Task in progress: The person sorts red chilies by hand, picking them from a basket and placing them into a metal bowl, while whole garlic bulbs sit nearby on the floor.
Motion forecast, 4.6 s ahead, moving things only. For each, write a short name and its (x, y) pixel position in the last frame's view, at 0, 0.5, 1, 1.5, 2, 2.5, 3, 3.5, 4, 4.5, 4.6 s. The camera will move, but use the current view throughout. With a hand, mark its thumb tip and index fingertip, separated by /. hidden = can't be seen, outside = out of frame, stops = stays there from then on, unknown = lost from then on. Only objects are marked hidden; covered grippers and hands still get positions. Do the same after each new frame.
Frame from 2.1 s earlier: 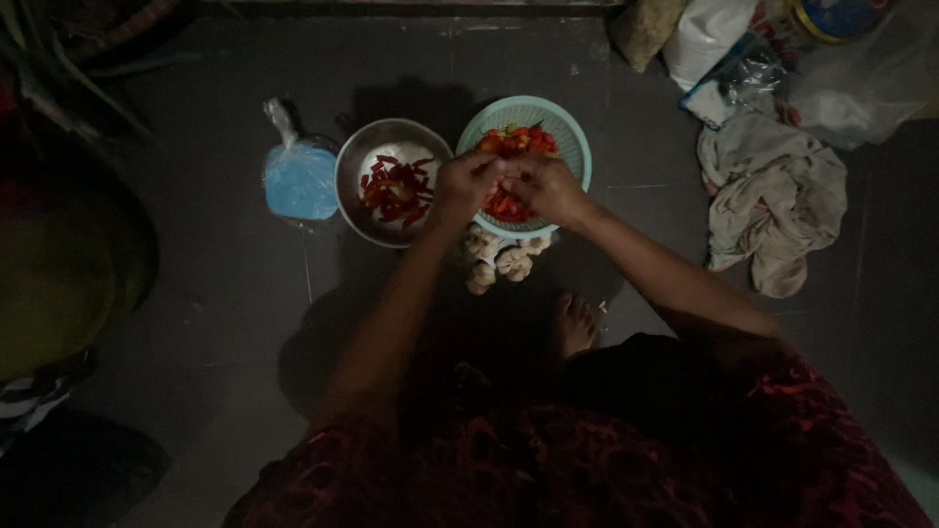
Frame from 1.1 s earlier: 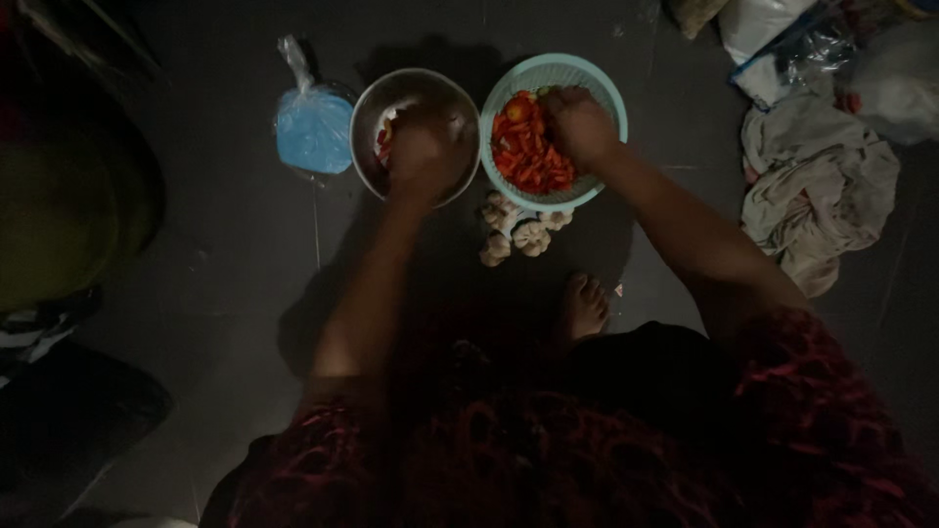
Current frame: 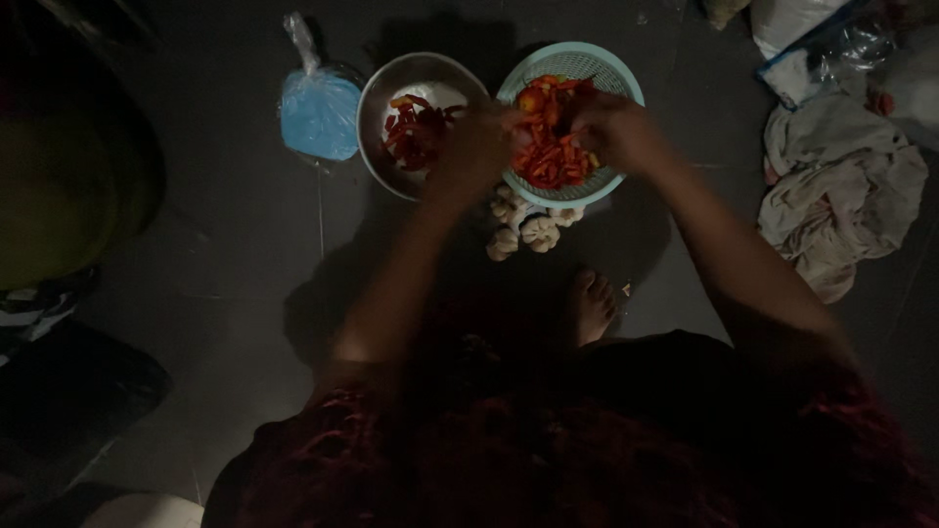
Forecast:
red chili: hidden hidden hidden hidden (553, 124) (529, 116) hidden hidden hidden hidden hidden
left hand: (525, 134)/(519, 119) (558, 119)/(548, 128) (502, 101)/(505, 98) (540, 191)/(526, 174) (537, 128)/(540, 130) (518, 118)/(517, 115) (497, 140)/(492, 159) (523, 172)/(517, 171) (529, 142)/(530, 132) (531, 161)/(523, 168) (527, 156)/(519, 156)
right hand: (576, 142)/(574, 128) (568, 119)/(569, 111) (561, 103)/(555, 100) (542, 149)/(545, 139) (560, 124)/(553, 131) (537, 119)/(536, 124) (574, 89)/(565, 94) (544, 126)/(546, 115) (562, 141)/(559, 136) (548, 139)/(545, 122) (553, 142)/(548, 125)

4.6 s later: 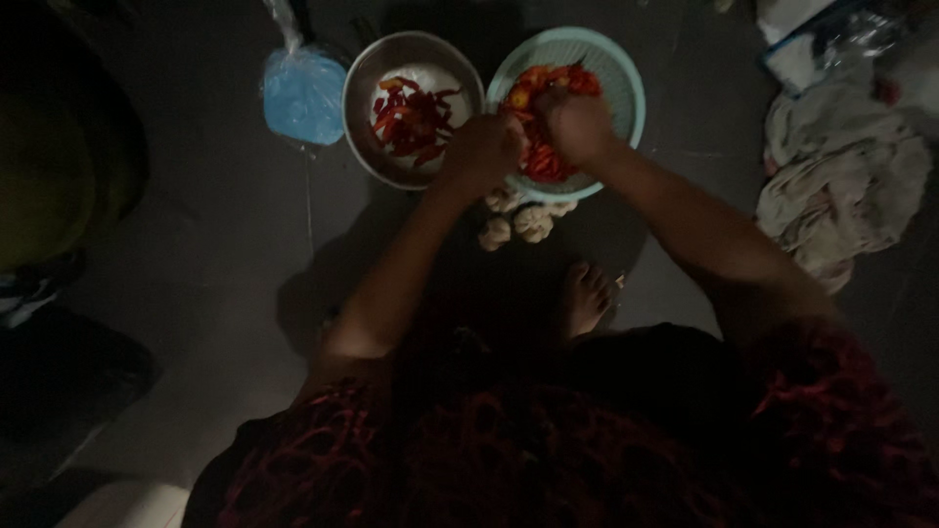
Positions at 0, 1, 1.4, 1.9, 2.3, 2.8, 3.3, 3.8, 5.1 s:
light blue plastic basket: (565, 114) (565, 114) (565, 114) (565, 114) (565, 114) (565, 114) (557, 126) (562, 97) (561, 95)
red chili: hidden hidden hidden (536, 128) (562, 99) hidden hidden hidden hidden
yellow chili: hidden hidden hidden hidden hidden hidden hidden (562, 77) (539, 104)
left hand: (522, 141)/(514, 141) (477, 97)/(476, 92) (504, 124)/(502, 121) (522, 127)/(509, 135) (533, 97)/(534, 110) (435, 86)/(442, 90) (521, 209)/(512, 209) (513, 173)/(498, 167) (530, 119)/(540, 136)
right hand: (549, 125)/(544, 108) (536, 136)/(549, 136) (526, 153)/(531, 140) (522, 141)/(528, 126) (543, 107)/(557, 97) (500, 94)/(488, 103) (571, 144)/(577, 122) (583, 101)/(572, 72) (538, 87)/(520, 81)

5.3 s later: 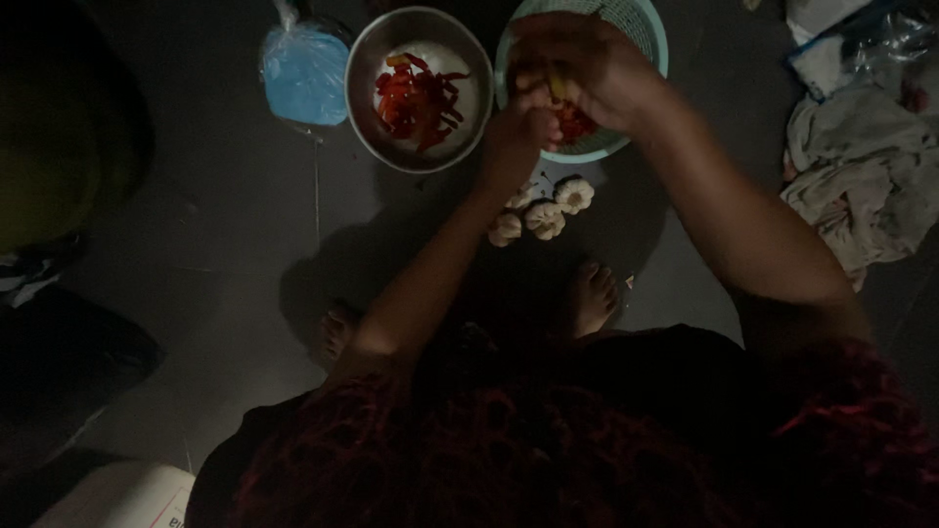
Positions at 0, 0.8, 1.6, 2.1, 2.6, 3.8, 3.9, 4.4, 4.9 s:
yellow chili: (556, 82) (560, 72) (595, 87) (530, 83) hidden hidden hidden hidden hidden
orange chili: hidden hidden hidden hidden (571, 64) (550, 88) (562, 84) hidden hidden
left hand: (545, 101)/(554, 104) (547, 78)/(549, 84) (534, 77)/(540, 64) (511, 102)/(517, 105) (539, 137)/(532, 129) (541, 111)/(532, 103) (540, 93)/(538, 80) (553, 78)/(559, 79) (567, 198)/(561, 184)
right hand: (535, 46)/(514, 34) (583, 54)/(571, 35) (607, 50)/(580, 58) (537, 50)/(525, 29) (581, 73)/(585, 61) (550, 94)/(551, 76) (560, 96)/(562, 78) (600, 77)/(590, 78) (535, 56)/(537, 38)

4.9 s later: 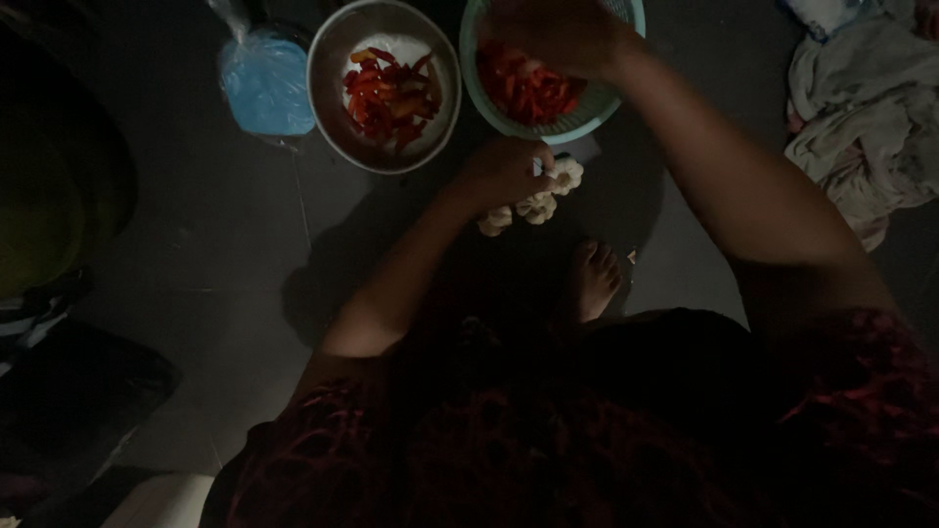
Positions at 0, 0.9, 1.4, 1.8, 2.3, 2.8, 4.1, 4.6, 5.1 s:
left hand: (552, 184)/(546, 170) (525, 64)/(523, 58) (513, 91)/(509, 106) (518, 160)/(522, 155) (521, 69)/(515, 63) (517, 149)/(503, 147) (499, 73)/(503, 75) (497, 124)/(487, 124) (509, 110)/(500, 97)
right hand: (497, 40)/(499, 19) (542, 62)/(538, 46) (523, 35)/(506, 34) (529, 45)/(518, 31) (536, 52)/(530, 40) (521, 83)/(511, 64) (538, 74)/(529, 68) (530, 102)/(524, 101) (526, 62)/(526, 41)

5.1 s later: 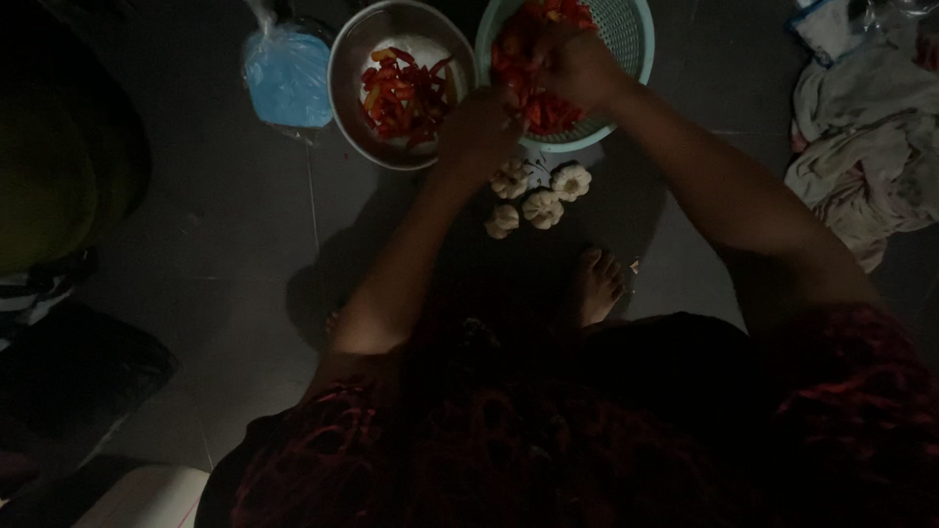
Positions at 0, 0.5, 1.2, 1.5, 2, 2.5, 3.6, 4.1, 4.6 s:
red chili: hidden hidden hidden (545, 74) (511, 67) hidden hidden hidden hidden
red chili: hidden hidden hidden hidden hidden hidden (554, 79) (558, 73) (533, 80)
left hand: (521, 118)/(512, 104) (524, 80)/(526, 79) (469, 67)/(473, 44) (543, 71)/(542, 63) (499, 72)/(499, 75) (525, 64)/(527, 71) (542, 82)/(547, 86) (549, 109)/(542, 96) (527, 83)/(524, 64)
right hand: (538, 73)/(539, 53) (549, 70)/(547, 51) (561, 91)/(557, 62) (556, 80)/(552, 68) (549, 105)/(557, 99) (549, 64)/(548, 60) (569, 73)/(569, 67) (578, 68)/(569, 60) (559, 77)/(555, 79)

